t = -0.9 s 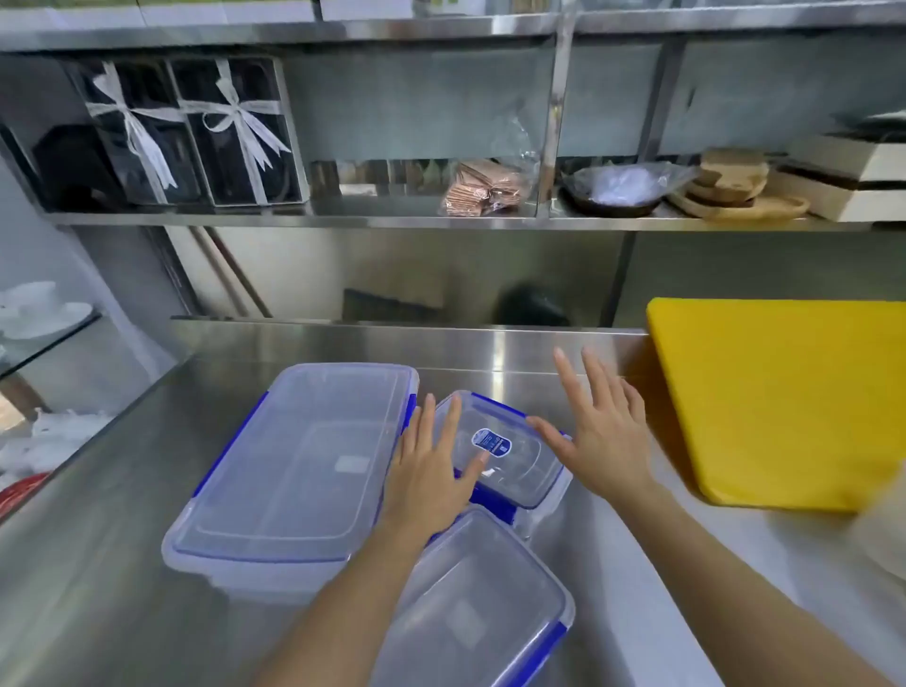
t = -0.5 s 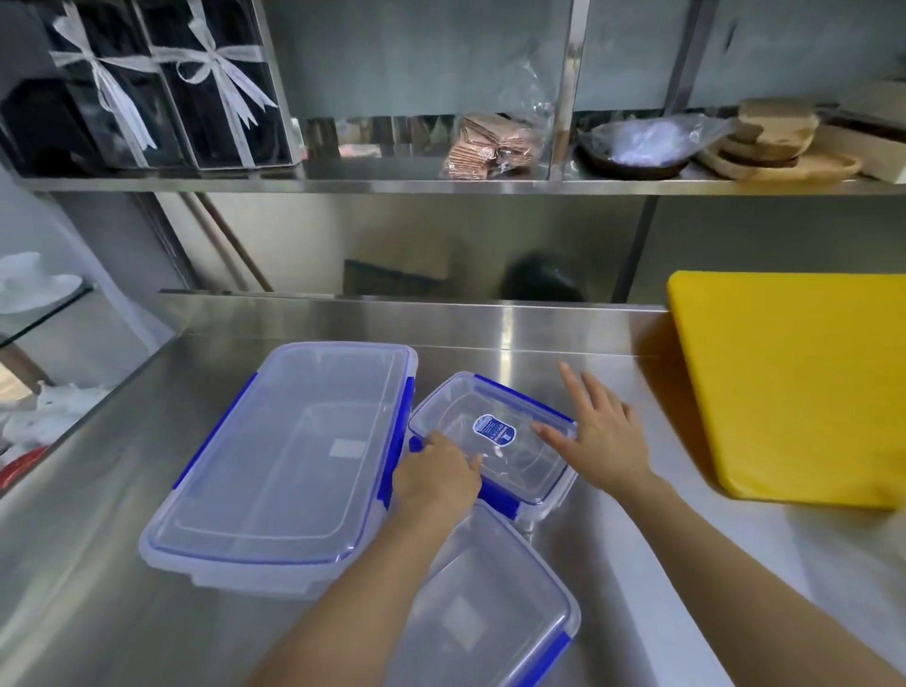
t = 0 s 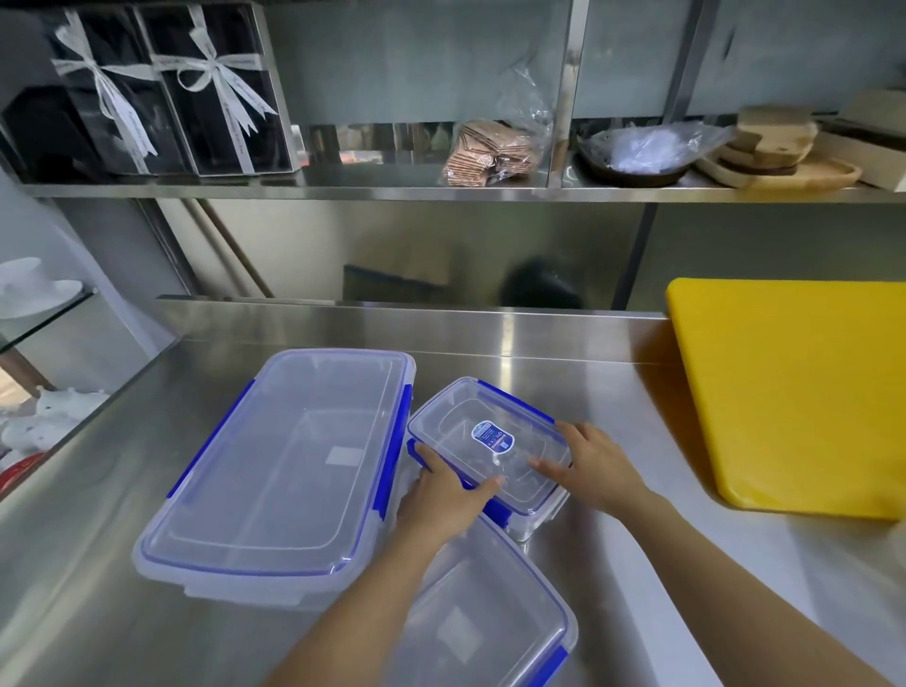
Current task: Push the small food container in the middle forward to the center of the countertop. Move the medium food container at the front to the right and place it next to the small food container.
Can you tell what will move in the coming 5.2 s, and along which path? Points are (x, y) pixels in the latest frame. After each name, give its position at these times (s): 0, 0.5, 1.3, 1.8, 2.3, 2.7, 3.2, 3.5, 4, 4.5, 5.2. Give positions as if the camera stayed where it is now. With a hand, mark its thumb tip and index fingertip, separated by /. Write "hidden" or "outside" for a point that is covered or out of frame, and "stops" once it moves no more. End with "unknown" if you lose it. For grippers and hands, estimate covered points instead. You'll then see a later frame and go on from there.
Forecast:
small clear food container with blue label: (490, 448) (502, 432) (514, 372) stops
medium clear food container with blue clips: (470, 616) (470, 616) (470, 616) (470, 616) (470, 616) (463, 619) (515, 592) (559, 556) (647, 503) (625, 419) (627, 385)
left hand: (496, 475)/(423, 435) (499, 464)/(460, 434) (515, 438)/(480, 384) (511, 433)/(481, 385) (486, 533)/(448, 476) (464, 559)/(427, 541) (484, 675)/(449, 639) (521, 614)/(485, 581) (721, 610)/(612, 486) (650, 471)/(615, 444) (616, 438)/(595, 399)
right hand: (525, 457)/(552, 425) (523, 476)/(554, 445) (528, 421)/(550, 379) (528, 413)/(559, 375) (513, 510)/(549, 478) (518, 583)/(542, 597) (541, 631)/(571, 582) (606, 595)/(639, 590) (705, 502)/(742, 512) (660, 464)/(673, 391) (633, 413)/(649, 379)

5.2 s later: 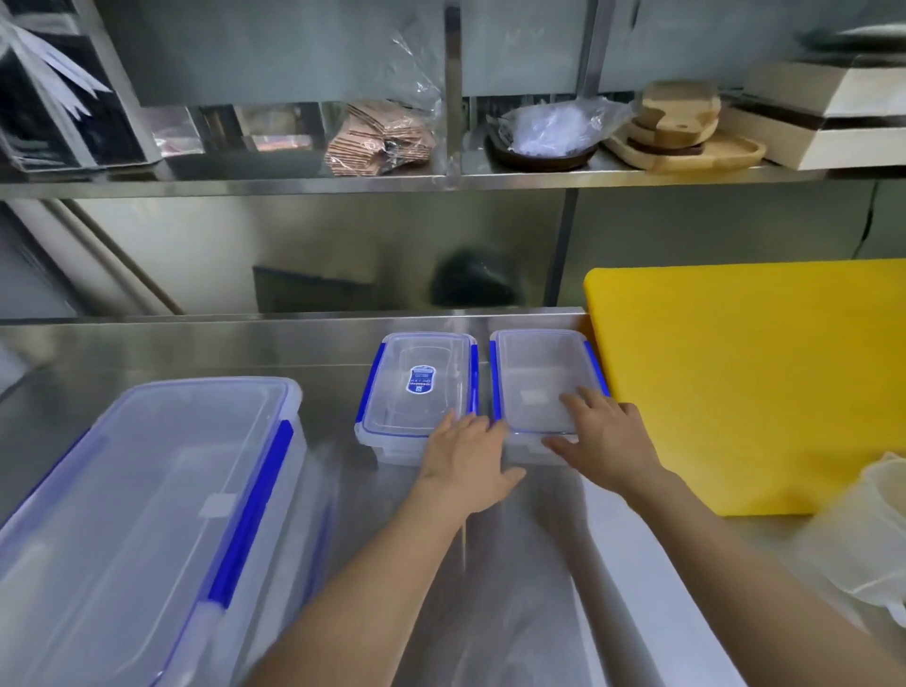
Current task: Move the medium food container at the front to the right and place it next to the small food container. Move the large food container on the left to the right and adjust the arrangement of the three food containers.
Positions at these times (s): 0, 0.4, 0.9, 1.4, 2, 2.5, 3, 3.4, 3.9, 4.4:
small clear food container with blue label: (419, 391) (419, 391) (419, 391) (419, 391) (419, 391) (419, 391) (419, 391) (402, 397) (413, 394) (342, 390)
large clear food container with blue clips: (142, 531) (142, 531) (163, 524) (233, 429) (189, 421) (72, 418) (17, 423) stops
left hand: (524, 459)/(504, 414) (204, 446)/(181, 426) (53, 544)/(20, 530) (168, 426)/(134, 429) (128, 430)/(92, 426) outside (232, 363)/(224, 346) (369, 419)/(364, 416) (376, 416)/(374, 404) (344, 409)/(314, 381)
right hand: (543, 428)/(561, 387) (338, 479)/(362, 456) (121, 597)/(219, 491) (248, 445)/(303, 395) (201, 436)/(258, 380) (69, 443)/(147, 391) (360, 381)/(392, 356) (408, 418)/(445, 399) (409, 417)/(448, 397) (477, 407)/(514, 383)

